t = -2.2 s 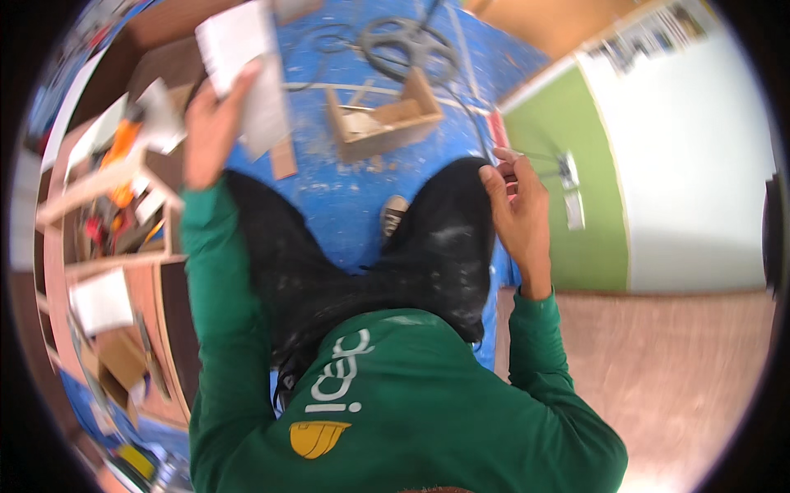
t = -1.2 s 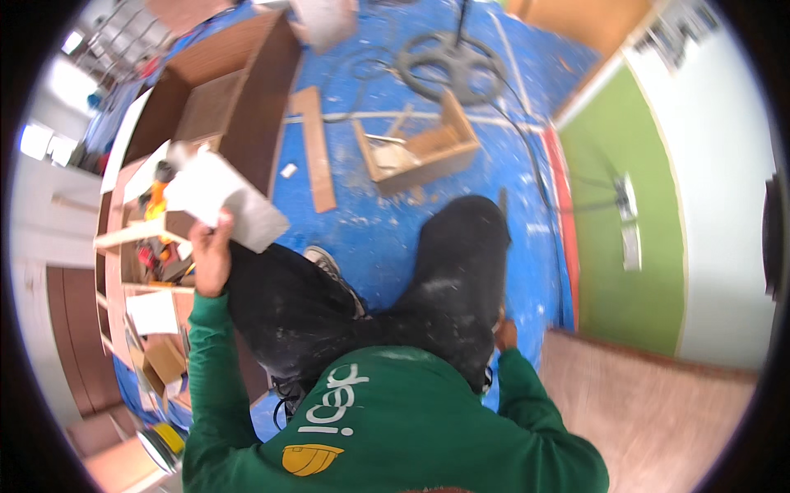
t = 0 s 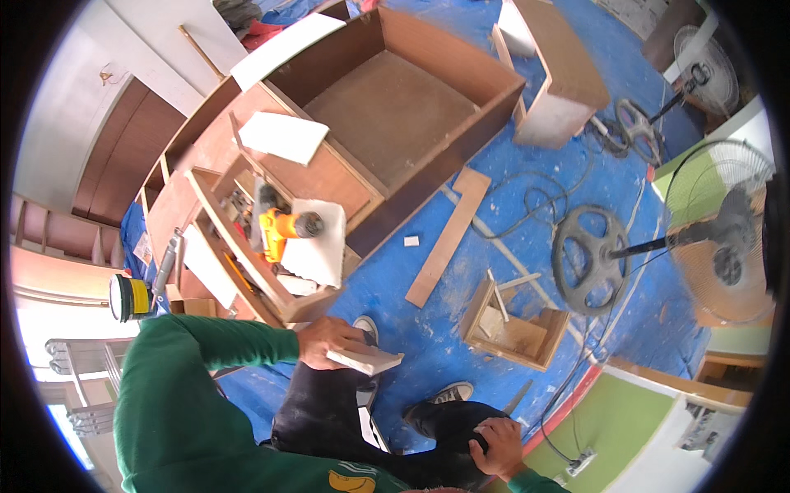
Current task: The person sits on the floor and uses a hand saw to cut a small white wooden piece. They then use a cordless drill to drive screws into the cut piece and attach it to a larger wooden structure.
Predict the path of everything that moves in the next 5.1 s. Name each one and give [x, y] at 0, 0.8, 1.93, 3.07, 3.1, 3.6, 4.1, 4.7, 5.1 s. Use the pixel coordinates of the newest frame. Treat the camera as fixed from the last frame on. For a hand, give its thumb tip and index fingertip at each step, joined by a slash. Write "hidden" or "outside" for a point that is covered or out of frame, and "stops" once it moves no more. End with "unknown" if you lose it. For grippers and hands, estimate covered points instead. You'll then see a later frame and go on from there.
small white board piece: [365, 359] [149, 361] outside hidden hidden hidden hidden hidden hidden
left hand: [352, 364]/[373, 353] [155, 382]/[149, 353] outside/[201, 488] unknown
right hand: [471, 441]/[477, 432] [412, 416]/[422, 414] unknown

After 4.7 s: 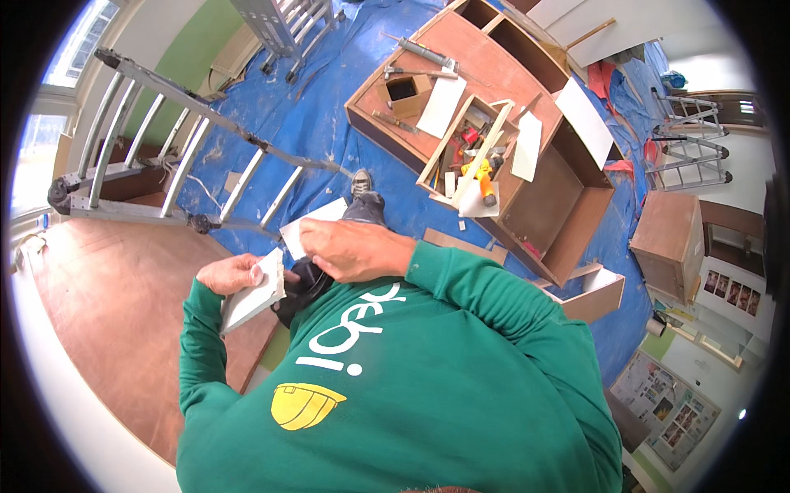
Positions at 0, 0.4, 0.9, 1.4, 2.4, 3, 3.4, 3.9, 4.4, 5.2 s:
small white board piece: [254, 292] [234, 271] [190, 207] [199, 190] [273, 193] [433, 143] [448, 140] [438, 177] [430, 198] [432, 194]
orange cordless drill: [484, 174] [484, 174] [484, 174] [484, 174] [494, 179] [520, 142] [496, 128] [483, 141] [479, 165] [484, 165]
left hand: [258, 275]/[283, 284] [225, 240]/[269, 255] [171, 187]/[180, 183] [191, 187]/[191, 185] [263, 189]/[258, 184] [429, 119]/[430, 130] [450, 116]/[450, 130] [398, 107]/[401, 106] [393, 109]/[398, 108] [391, 104]/[392, 103]
right hand: [318, 260]/[316, 253] [322, 235]/[321, 231] [439, 170]/[441, 171] [453, 259]/[456, 262] [490, 205]/[502, 201] [484, 175]/[499, 161] [465, 150]/[471, 151] [451, 180]/[458, 176] [442, 205]/[451, 200] [446, 201]/[454, 197]

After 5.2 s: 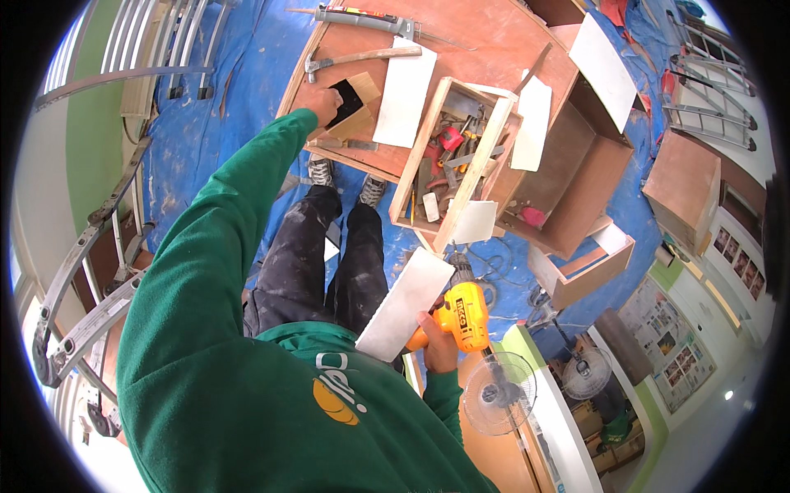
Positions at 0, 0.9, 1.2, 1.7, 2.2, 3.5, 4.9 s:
small white board piece: [405, 304] [415, 291] [378, 255] [256, 322] [170, 391] hidden [66, 351]
orange cordless drill: [464, 313] [471, 322] [440, 262] [258, 315] [137, 399] hidden hidden
left hand: [334, 107]/[336, 104] [297, 74]/[315, 85] [196, 183]/[216, 198] [188, 328]/[201, 324] [166, 432]/[163, 390] unknown
right hand: [421, 319]/[432, 299] [437, 307]/[446, 285] [389, 255]/[392, 237] [274, 322]/[263, 301] [174, 395]/[151, 380] unknown

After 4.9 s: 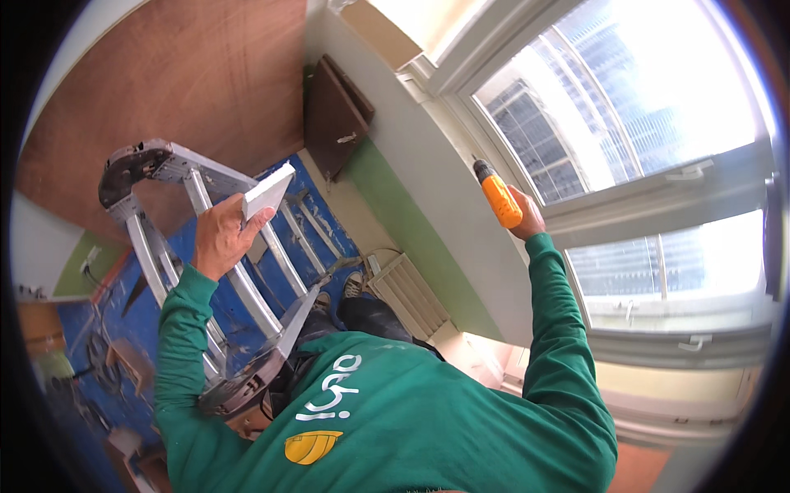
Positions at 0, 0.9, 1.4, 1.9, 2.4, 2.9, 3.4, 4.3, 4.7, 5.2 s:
small white board piece: [268, 192] [246, 211] [186, 149] [124, 127] [112, 176] [142, 201] [150, 186] [150, 169] [153, 183] [167, 175]
orange cordless drill: [499, 198] [461, 192] [453, 193] [451, 126] [448, 28] outside outside outside outside [521, 30]
left hand: [269, 210]/[260, 204] [259, 222]/[243, 206] [196, 157]/[178, 151] [126, 129]/[100, 157] [108, 173]/[101, 187] [146, 198]/[136, 216] [151, 184]/[147, 191] [152, 171]/[155, 179] [154, 182]/[156, 187] [177, 158]/[174, 163]
right hand: [498, 205]/[501, 193] [478, 193]/[476, 180] [472, 194]/[469, 183] [446, 137]/[446, 126] [435, 48]/[430, 40] outside outside outside outside [503, 31]/[495, 28]

